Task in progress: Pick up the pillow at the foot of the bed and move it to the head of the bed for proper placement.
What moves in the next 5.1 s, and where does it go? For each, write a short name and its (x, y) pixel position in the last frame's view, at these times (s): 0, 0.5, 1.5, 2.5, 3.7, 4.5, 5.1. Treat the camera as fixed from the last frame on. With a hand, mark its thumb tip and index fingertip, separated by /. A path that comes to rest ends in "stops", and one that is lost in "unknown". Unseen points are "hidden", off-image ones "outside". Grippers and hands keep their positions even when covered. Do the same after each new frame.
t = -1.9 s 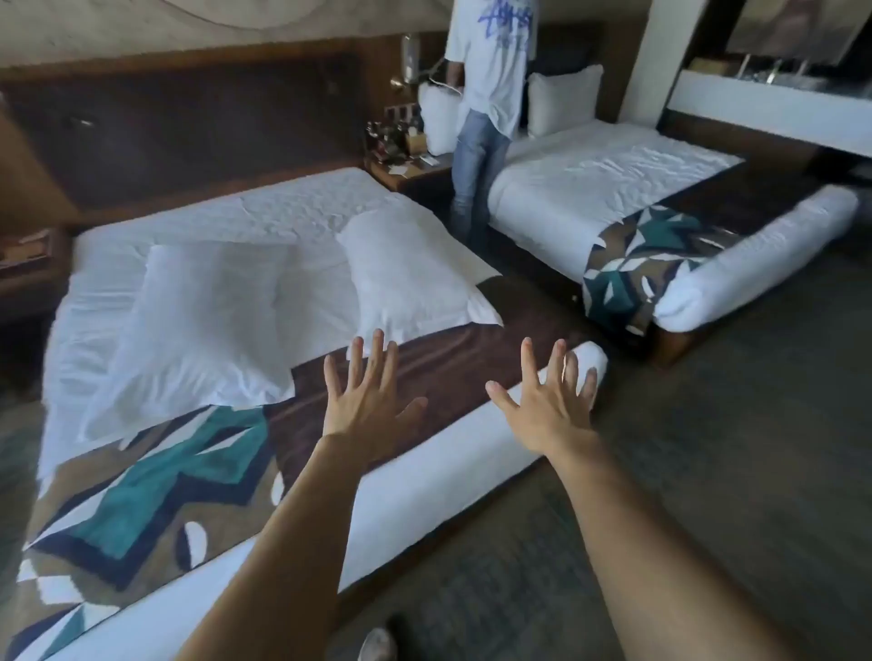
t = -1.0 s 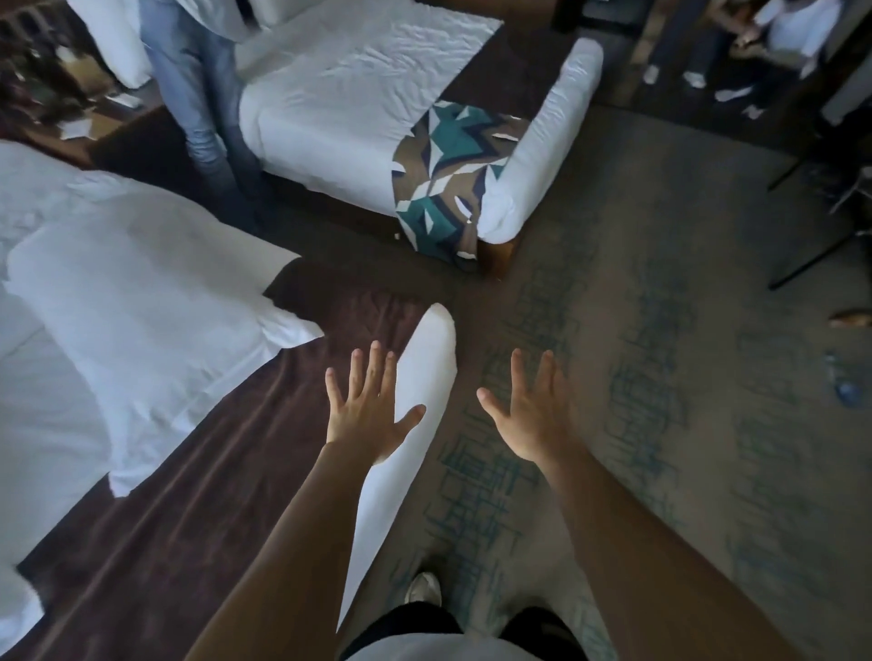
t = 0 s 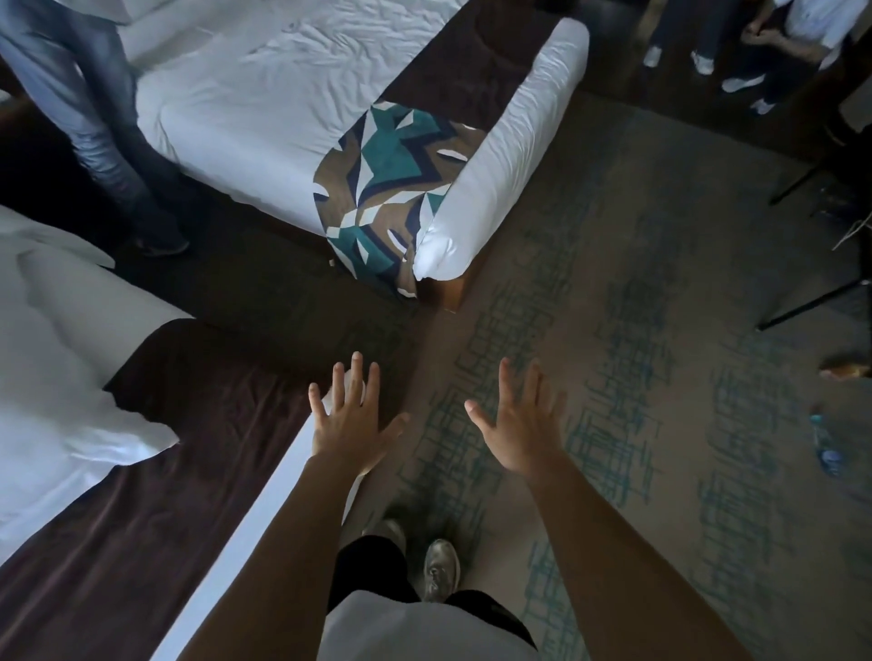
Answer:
white pillow: (48, 382) (48, 382) (48, 382) (48, 382) (48, 382) (50, 423) (29, 376)
left hand: (405, 410)/(371, 362) (381, 304)/(350, 270) (278, 209)/(235, 203) (116, 221)/(62, 238) outside outside outside
right hand: (470, 399)/(510, 358) (427, 280)/(462, 251) (306, 176)/(314, 151) (118, 171)/(103, 148) outside outside outside

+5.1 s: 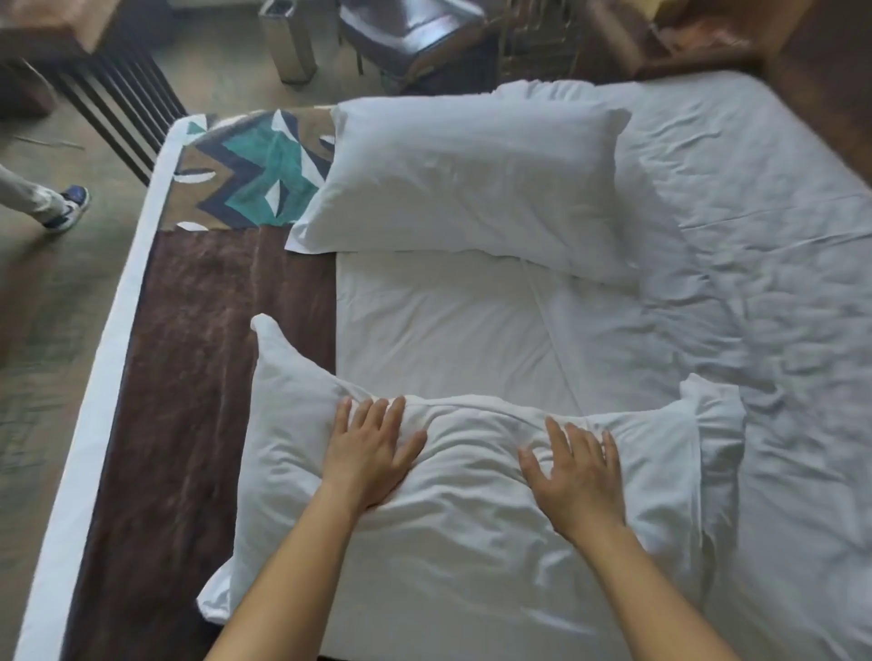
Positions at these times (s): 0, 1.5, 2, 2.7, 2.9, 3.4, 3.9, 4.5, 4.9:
white pillow: (477, 518) outside (464, 619) (569, 566) (675, 569) outside outside outside outside
left hand: (419, 432)/(395, 401) outside/(295, 618) (336, 569)/(342, 510) (495, 472)/(505, 412) (629, 454)/(633, 392) outside outside outside outside
right hand: (526, 454)/(554, 435) outside outside/(666, 598) outside outside outside outside outside outside

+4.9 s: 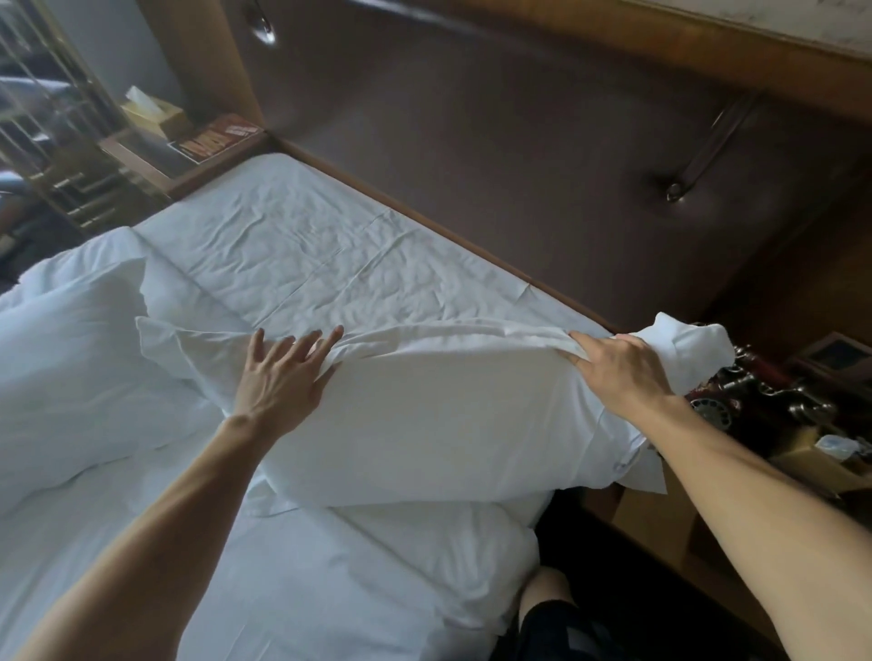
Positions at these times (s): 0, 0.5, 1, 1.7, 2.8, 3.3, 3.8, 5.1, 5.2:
white pillow: (450, 416) (462, 334) (523, 279) (535, 302) (547, 292) (535, 323) (542, 300) (540, 289) (540, 289)
left hand: (333, 365)/(334, 330) (371, 265)/(376, 230) (455, 197)/(460, 177) (477, 204)/(471, 188) (473, 198)/(469, 183) (450, 172)/(434, 177) (538, 216)/(536, 216) (498, 267)/(473, 247) (484, 292)/(457, 271)
right hand: (561, 348)/(577, 335) (577, 287)/(588, 286) (620, 245)/(634, 266) (616, 274)/(642, 275) (656, 244)/(696, 261) unknown

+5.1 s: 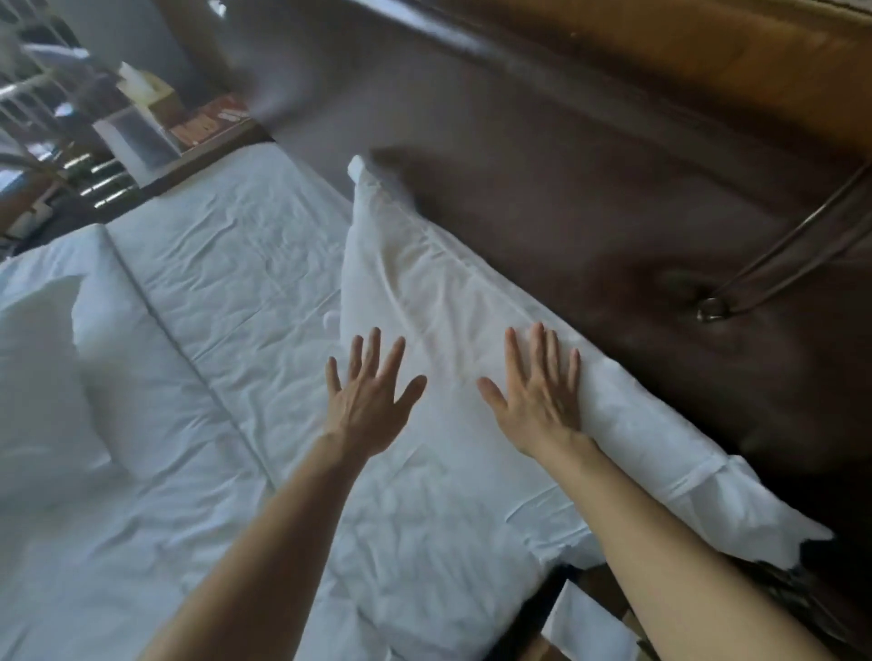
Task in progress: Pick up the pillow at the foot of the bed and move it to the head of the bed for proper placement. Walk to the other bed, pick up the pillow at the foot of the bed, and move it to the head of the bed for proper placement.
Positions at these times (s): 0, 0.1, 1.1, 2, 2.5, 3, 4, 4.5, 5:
left hand: (421, 377)/(399, 335) (390, 416)/(367, 372) outside outside outside unknown
right hand: (485, 378)/(514, 332) (459, 395)/(487, 347) outside outside outside outside unknown

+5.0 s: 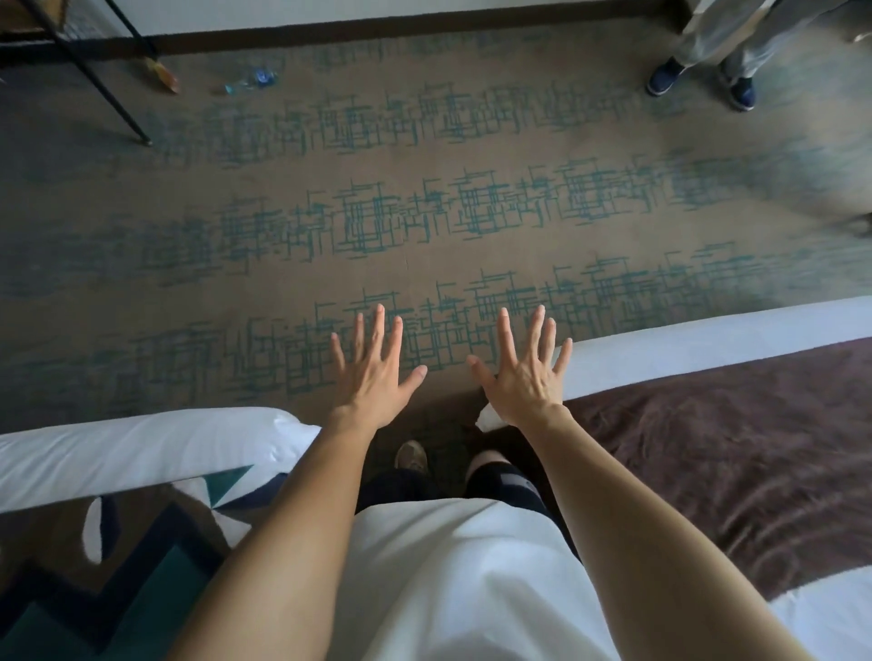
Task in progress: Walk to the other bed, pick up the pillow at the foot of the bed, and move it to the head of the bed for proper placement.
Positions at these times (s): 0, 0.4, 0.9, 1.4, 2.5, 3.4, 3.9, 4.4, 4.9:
left hand: (423, 364)/(394, 316) (455, 288)/(431, 246) (542, 194)/(526, 158) (614, 135)/(612, 104) (813, 108)/(828, 85) outside outside outside outside
right hand: (475, 354)/(509, 311) (497, 283)/(532, 252) (571, 202)/(606, 187) (645, 151)/(685, 155) (853, 134)/outside outside outside outside outside

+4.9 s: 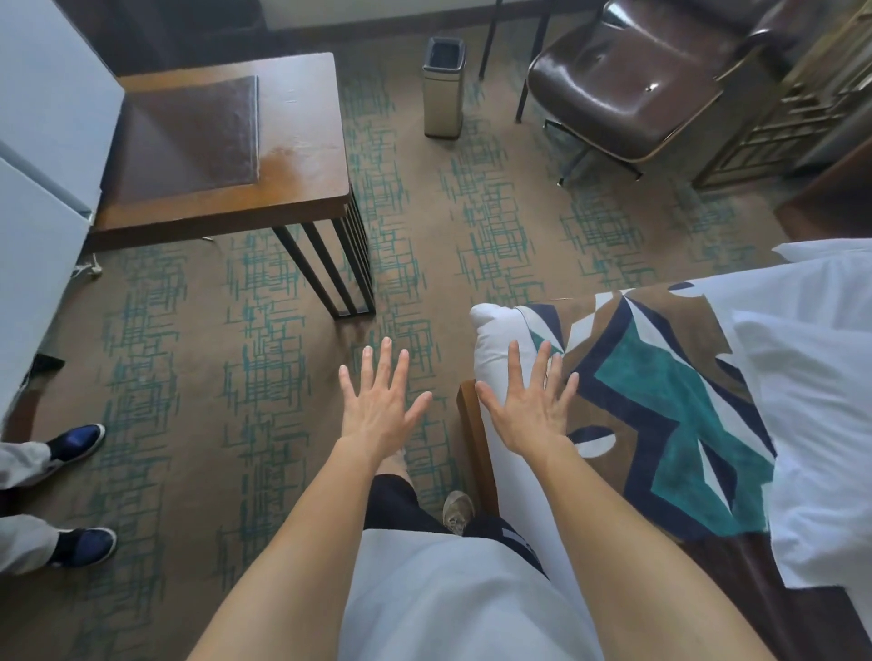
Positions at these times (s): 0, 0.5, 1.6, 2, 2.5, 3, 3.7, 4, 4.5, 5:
left hand: (426, 390)/(400, 349) (399, 245)/(384, 215) (538, 108)/(536, 88) (620, 105)/(628, 85) (722, 93)/(743, 82) (807, 112)/(837, 107) outside outside outside outside
right hand: (484, 380)/(520, 341) (454, 242)/(490, 219) (566, 119)/(605, 114) (630, 119)/(673, 120) (733, 104)/(773, 124) (819, 118)/(852, 154) outside outside outside outside

